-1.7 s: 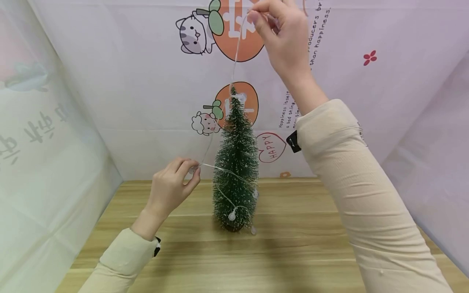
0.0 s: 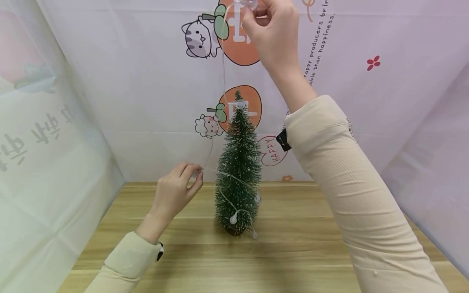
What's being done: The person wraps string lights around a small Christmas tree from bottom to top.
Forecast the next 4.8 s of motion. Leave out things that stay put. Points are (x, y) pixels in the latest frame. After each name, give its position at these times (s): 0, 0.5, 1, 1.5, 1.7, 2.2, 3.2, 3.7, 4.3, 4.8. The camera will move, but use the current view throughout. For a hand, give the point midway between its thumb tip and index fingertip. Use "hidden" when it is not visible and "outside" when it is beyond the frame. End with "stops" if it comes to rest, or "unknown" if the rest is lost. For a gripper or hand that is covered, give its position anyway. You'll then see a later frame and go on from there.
left hand: (205, 172) (203, 172) (203, 173) (204, 172) (205, 171) (208, 166) (208, 161) (212, 164) (216, 166) (218, 164)
right hand: (250, 6) (254, 11) (272, 27) (297, 50) (306, 60) (325, 75) (340, 104) (325, 116) (289, 112) (269, 96)

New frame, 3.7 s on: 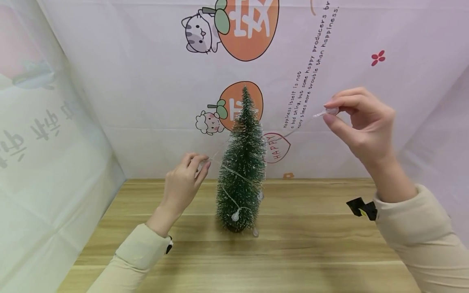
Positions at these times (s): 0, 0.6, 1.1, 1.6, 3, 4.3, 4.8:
left hand: (213, 162) (217, 163) (220, 161) (219, 161) (223, 166) stops
right hand: (330, 113) (293, 109) (273, 92) (254, 78) (247, 73) (263, 83) (271, 89)

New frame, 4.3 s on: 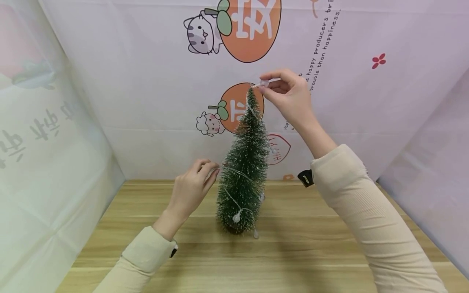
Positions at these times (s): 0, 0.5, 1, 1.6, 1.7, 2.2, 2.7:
right hand: (265, 84) (273, 91) (271, 99) (263, 109) (263, 110) (270, 106) (264, 107)

